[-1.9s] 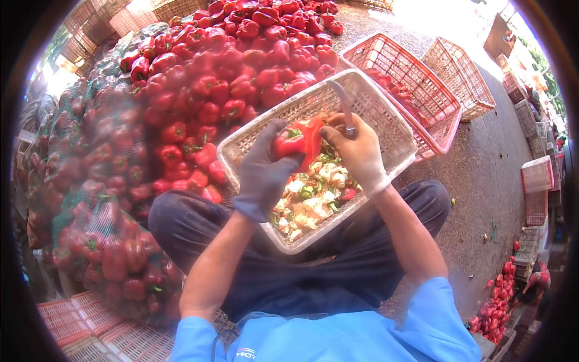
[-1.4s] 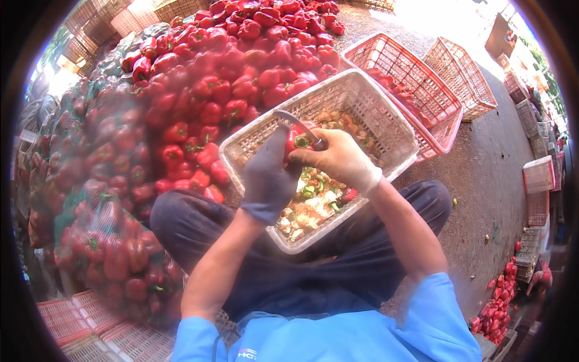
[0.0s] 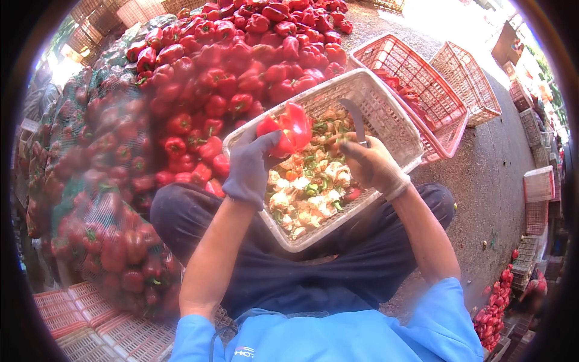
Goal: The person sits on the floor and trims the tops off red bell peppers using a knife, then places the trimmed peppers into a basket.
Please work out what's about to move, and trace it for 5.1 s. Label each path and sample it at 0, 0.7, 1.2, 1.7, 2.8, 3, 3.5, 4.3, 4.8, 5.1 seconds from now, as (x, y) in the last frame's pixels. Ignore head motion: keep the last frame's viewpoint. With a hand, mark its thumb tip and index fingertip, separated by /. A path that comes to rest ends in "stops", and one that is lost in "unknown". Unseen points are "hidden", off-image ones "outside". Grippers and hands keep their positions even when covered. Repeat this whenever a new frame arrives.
curved knife: (356, 120) (333, 122) (340, 129) (389, 137) (402, 104) (391, 111) (357, 94) (338, 103) (325, 110) (315, 122)
red bell pepper: (286, 131) (303, 138) (321, 157) (364, 165) hidden hidden hidden hidden hidden hidden
red bell pepper: (179, 124) (179, 124) (179, 124) hidden (181, 128) (181, 130) (186, 108) (304, 122) (286, 127) (277, 125)
left hand: (275, 131)/(277, 119) (291, 137)/(295, 128) (325, 154)/(325, 149) (357, 187)/(357, 169) (191, 127)/(172, 123) (186, 124)/(175, 125) (174, 101)/(186, 101) (300, 108)/(304, 102) (290, 129)/(281, 111) (288, 129)/(264, 115)
right hand: (335, 155)/(329, 151) (323, 140)/(324, 143) (324, 154)/(323, 153) (391, 165)/(384, 161) (394, 118)/(390, 122) (380, 128)/(379, 131) (347, 113)/(345, 110) (327, 124)/(326, 122) (314, 133)/(313, 124) (316, 142)/(313, 115)

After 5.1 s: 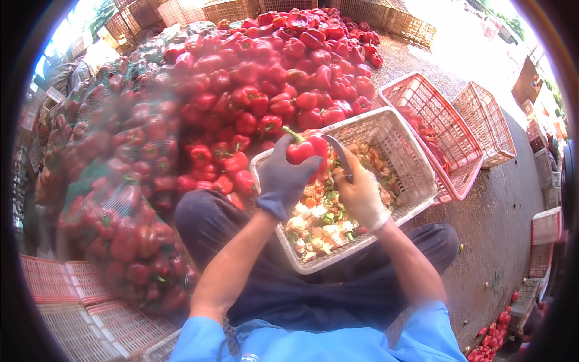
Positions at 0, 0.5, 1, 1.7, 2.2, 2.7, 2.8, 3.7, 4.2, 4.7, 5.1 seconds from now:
curved knife: (341, 155) (319, 183) (344, 143) (379, 131) (356, 139) (340, 137) (346, 140) (343, 152) (370, 146) (415, 153) (483, 132)
red bell pepper: (308, 154) (295, 137) (318, 162) (338, 173) (335, 159) (335, 169) (339, 170) (310, 157) (321, 155) (377, 186) (453, 122)
left hand: (317, 158)/(295, 141) (296, 134)/(286, 132) (322, 159)/(315, 154) (327, 171)/(326, 154) (334, 180)/(326, 147) (341, 190)/(326, 153) (342, 191)/(330, 157) (314, 160)/(308, 149) (305, 156)/(308, 149) (346, 194)/(348, 185) (443, 85)/(432, 86)
right hand: (340, 173)/(340, 147) (331, 197)/(327, 180) (327, 168)/(332, 138) (362, 152)/(357, 151) (340, 155)/(343, 161) (331, 160)/(335, 172) (332, 165)/(338, 175) (330, 180)/(329, 171) (348, 163)/(357, 153) (410, 159)/(404, 157) (475, 138)/(479, 138)

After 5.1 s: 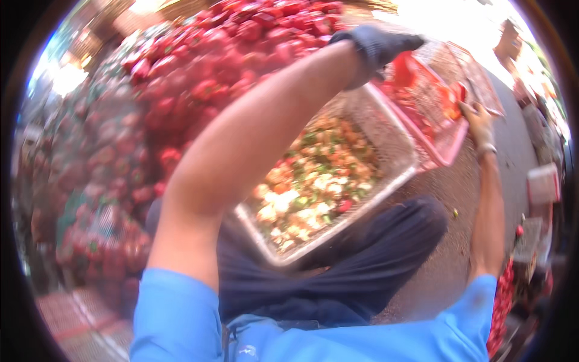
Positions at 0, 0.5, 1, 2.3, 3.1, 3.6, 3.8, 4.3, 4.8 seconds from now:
curved knife: (470, 96) (424, 114) (367, 127) (320, 118) (288, 145) (302, 116) (309, 119) (338, 113) (304, 124)
red bell pepper: (170, 158) (170, 158) (172, 149) (280, 129) (255, 126) (278, 152) (280, 161) (284, 160) (290, 152)
left hand: (414, 45)/(402, 49) (167, 164)/(152, 164) (188, 147)/(173, 153) (278, 133)/(273, 114) (256, 132)/(240, 118) (278, 153)/(272, 130) (279, 164)/(276, 136) (269, 160)/(271, 128) (303, 176)/(283, 126)
right hand: (461, 103)/(466, 103) (414, 125)/(410, 124) (355, 143)/(356, 145) (303, 142)/(295, 146) (296, 173)/(291, 144) (286, 146)/(292, 115) (293, 148)/(295, 125) (318, 133)/(321, 128) (291, 149)/(299, 159)

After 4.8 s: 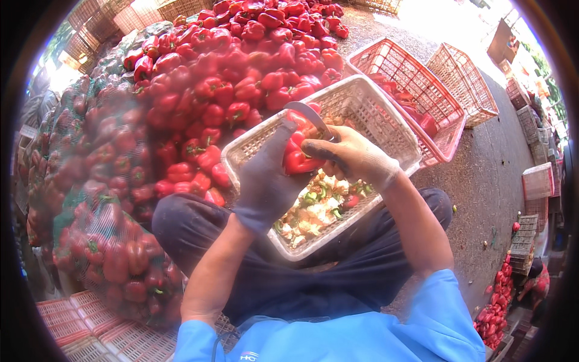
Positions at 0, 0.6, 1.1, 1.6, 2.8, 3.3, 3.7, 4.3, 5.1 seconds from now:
curved knife: (314, 119) (329, 114) (335, 145) (373, 118) (382, 120) (353, 111) (293, 92) (351, 115) (330, 126)
red bell pepper: (303, 145) (303, 146) (271, 129) (326, 160) hidden hidden hidden hidden hidden
red bell pepper: (192, 149) (192, 149) (192, 149) hidden (196, 148) (192, 130) (266, 116) (325, 130) (296, 132)
left hand: (314, 169)/(296, 120) (315, 177)/(296, 124) (250, 135)/(260, 118) (311, 171)/(319, 164) (195, 159)/(201, 142) (189, 136)/(188, 123) (252, 123)/(259, 91) (307, 143)/(290, 112) (290, 140)/(277, 118)
right hand: (303, 142)/(308, 153) (314, 148)/(312, 148) (333, 161)/(330, 155) (354, 140)/(357, 148) (369, 138)/(370, 142) (339, 124)/(338, 128) (279, 124)/(278, 122) (338, 129)/(332, 129) (315, 142)/(318, 152)

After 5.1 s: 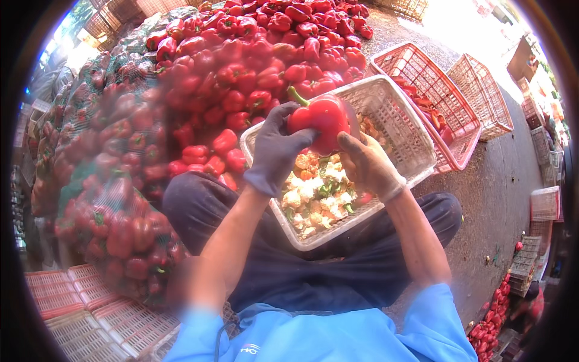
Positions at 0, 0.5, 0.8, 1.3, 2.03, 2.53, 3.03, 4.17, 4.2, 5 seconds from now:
curved knife: (353, 119) (329, 119) (323, 117) (319, 153) (373, 94) (381, 110) (352, 107) (348, 101) (349, 102) (362, 112)
red bell pepper: (320, 121) (307, 118) (303, 116) (279, 100) (329, 139) (327, 136) (337, 138) (327, 135) stops
left hand: (313, 129)/(302, 107) (308, 128)/(295, 105) (304, 127)/(293, 104) (275, 102)/(262, 89) (309, 140)/(306, 112) (298, 128)/(298, 101) (337, 159)/(333, 111) (327, 142)/(319, 126) (328, 142)/(319, 126) (320, 138)/(314, 128)
right hand: (337, 133)/(338, 144) (334, 143)/(332, 110) (321, 137)/(319, 101) (327, 162)/(328, 140) (359, 118)/(344, 106) (365, 127)/(359, 119) (337, 126)/(336, 114) (323, 123)/(328, 132) (323, 124)/(328, 131) (333, 135)/(342, 120)

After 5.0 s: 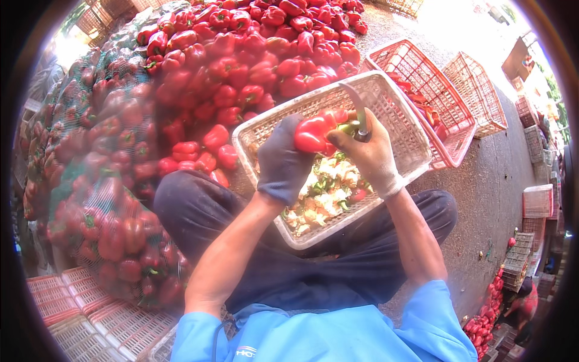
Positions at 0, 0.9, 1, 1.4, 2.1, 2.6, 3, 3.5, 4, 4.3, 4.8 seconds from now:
curved knife: (358, 108) (381, 119) (355, 143) (372, 111) (476, 132) (421, 77) (381, 120) (319, 90) (337, 122) (360, 120) (352, 122)
red bell pepper: (318, 132) (283, 104) (284, 104) (316, 115) (428, 95) hidden hidden hidden hidden hidden hidden
red bell pepper: (215, 138) (215, 138) (215, 138) (215, 138) (215, 138) (215, 138) (220, 138) (240, 101) (308, 155) (317, 137) (315, 134)
left hand: (315, 134)/(308, 124) (276, 118)/(272, 112) (276, 119)/(276, 114) (301, 133)/(304, 126) (379, 32)/(353, 21) (210, 150)/(194, 136) (225, 148)/(214, 131) (242, 123)/(243, 94) (319, 168)/(308, 132) (327, 97)/(313, 96) (308, 127)/(296, 108)
right hand: (328, 131)/(337, 116) (356, 153)/(354, 132) (350, 166)/(354, 131) (345, 129)/(347, 132) (466, 131)/(456, 129) (402, 103)/(391, 103) (366, 141)/(366, 143) (306, 106)/(305, 103) (323, 147)/(317, 134) (345, 138)/(332, 132) (340, 135)/(331, 131)

